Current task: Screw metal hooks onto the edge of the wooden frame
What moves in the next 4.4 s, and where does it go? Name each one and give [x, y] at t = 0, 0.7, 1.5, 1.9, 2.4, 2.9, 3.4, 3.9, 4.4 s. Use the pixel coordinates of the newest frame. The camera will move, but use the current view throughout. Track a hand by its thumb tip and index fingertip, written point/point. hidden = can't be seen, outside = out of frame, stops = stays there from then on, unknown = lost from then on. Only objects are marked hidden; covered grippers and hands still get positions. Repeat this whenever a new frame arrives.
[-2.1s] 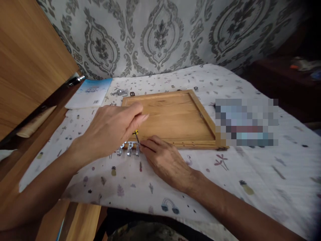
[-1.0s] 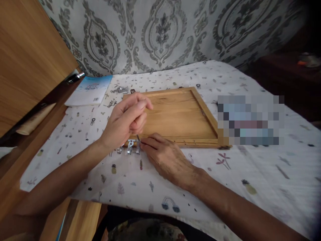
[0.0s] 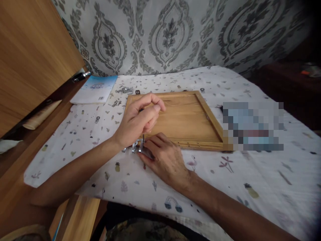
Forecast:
yellow and black screwdriver: [143, 137] [144, 137] [144, 137] [144, 130] [142, 127] [145, 134] [149, 137] [152, 140] [156, 143]
left hand: [161, 104]/[162, 111] [161, 104]/[162, 110] [161, 111]/[167, 109] [156, 98]/[156, 106] [155, 97]/[155, 106] [161, 97]/[158, 108] [168, 106]/[166, 117] [168, 107]/[164, 115] [160, 105]/[159, 112]

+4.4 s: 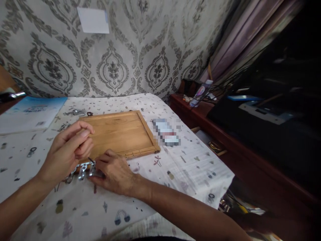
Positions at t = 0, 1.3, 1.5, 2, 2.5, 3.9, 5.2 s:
yellow and black screwdriver: [90, 160] [82, 157] [81, 158] [80, 157] [79, 156] hidden [59, 124]
left hand: [92, 128]/[93, 133] [92, 128]/[93, 131] [94, 128]/[95, 131] [95, 130]/[96, 131] [92, 128]/[93, 129] [48, 131]/[53, 131] [68, 124]/[69, 127]
right hand: [85, 180]/[96, 171] [93, 176]/[95, 169] [94, 175]/[95, 169] [109, 164]/[95, 167] [109, 163]/[100, 173] [103, 164]/[100, 175] [102, 164]/[101, 174]

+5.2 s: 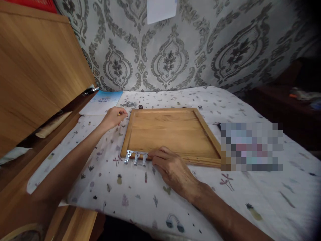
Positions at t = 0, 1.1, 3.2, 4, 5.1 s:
yellow and black screwdriver: [120, 114] [134, 141] hidden hidden [137, 144]
left hand: [127, 115]/[126, 117] [143, 148]/[141, 151] [130, 175]/[145, 173] [135, 181]/[143, 182] [145, 152]/[140, 155]
right hand: [155, 160]/[153, 169] [156, 161]/[150, 165] [154, 160]/[152, 166] [155, 159]/[152, 167] [148, 164]/[149, 165]

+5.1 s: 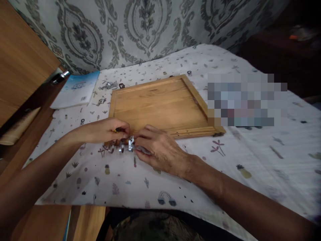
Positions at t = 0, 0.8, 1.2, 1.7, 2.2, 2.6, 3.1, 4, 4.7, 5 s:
left hand: [129, 137]/[125, 141] [130, 138]/[129, 142] [130, 138]/[129, 143] [131, 139]/[128, 142] [135, 141]/[126, 139] [132, 146]/[125, 141] [130, 150]/[128, 138] [113, 129]/[115, 124] [100, 66]/[117, 96] [105, 68]/[118, 97]

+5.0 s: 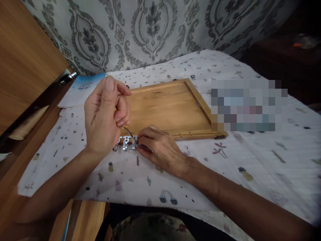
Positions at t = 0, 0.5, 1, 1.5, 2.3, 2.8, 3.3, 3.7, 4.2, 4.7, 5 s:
yellow and black screwdriver: [124, 127] [126, 127] [126, 127] [129, 128] [125, 122] [122, 128] [119, 116] [120, 117] [119, 127] [126, 126] [130, 128]
left hand: [119, 71]/[128, 97] [119, 69]/[129, 98] [113, 72]/[129, 98] [124, 73]/[134, 101] [130, 78]/[127, 95] [131, 81]/[126, 98] [129, 92]/[134, 76] [130, 94]/[138, 81] [123, 62]/[134, 88] [124, 53]/[136, 90] [129, 52]/[141, 93]
right hand: [137, 147]/[139, 147] [137, 147]/[139, 147] [137, 148]/[139, 147] [136, 148]/[139, 147] [137, 147]/[140, 147] [137, 148]/[140, 148] [140, 136]/[136, 138] [116, 128]/[124, 132] [110, 141]/[120, 135] [114, 138]/[121, 134] [116, 139]/[121, 134]

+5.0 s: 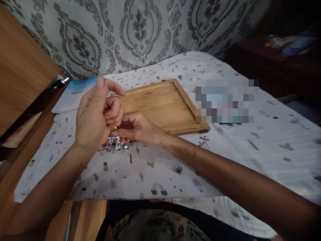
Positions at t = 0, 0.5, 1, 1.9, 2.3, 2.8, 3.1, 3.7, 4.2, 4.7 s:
yellow and black screwdriver: [115, 127] [118, 126] [116, 118] [122, 129] [123, 129] [123, 127] [122, 129] [117, 121] [118, 131] [119, 131]
left hand: [107, 65]/[123, 96] [127, 81]/[130, 98] [114, 66]/[124, 93] [122, 73]/[131, 97] [123, 77]/[128, 94] [133, 83]/[132, 101] [130, 82]/[132, 100] [122, 81]/[123, 95] [122, 83]/[126, 101] [125, 85]/[128, 104]
right hand: [106, 138]/[112, 134] [109, 138]/[115, 134] [110, 134]/[116, 132] [113, 137]/[116, 134] [113, 138]/[117, 132] [114, 135]/[119, 134] [115, 135]/[118, 135] [115, 134]/[119, 136] [117, 135]/[120, 139] [117, 135]/[121, 139]

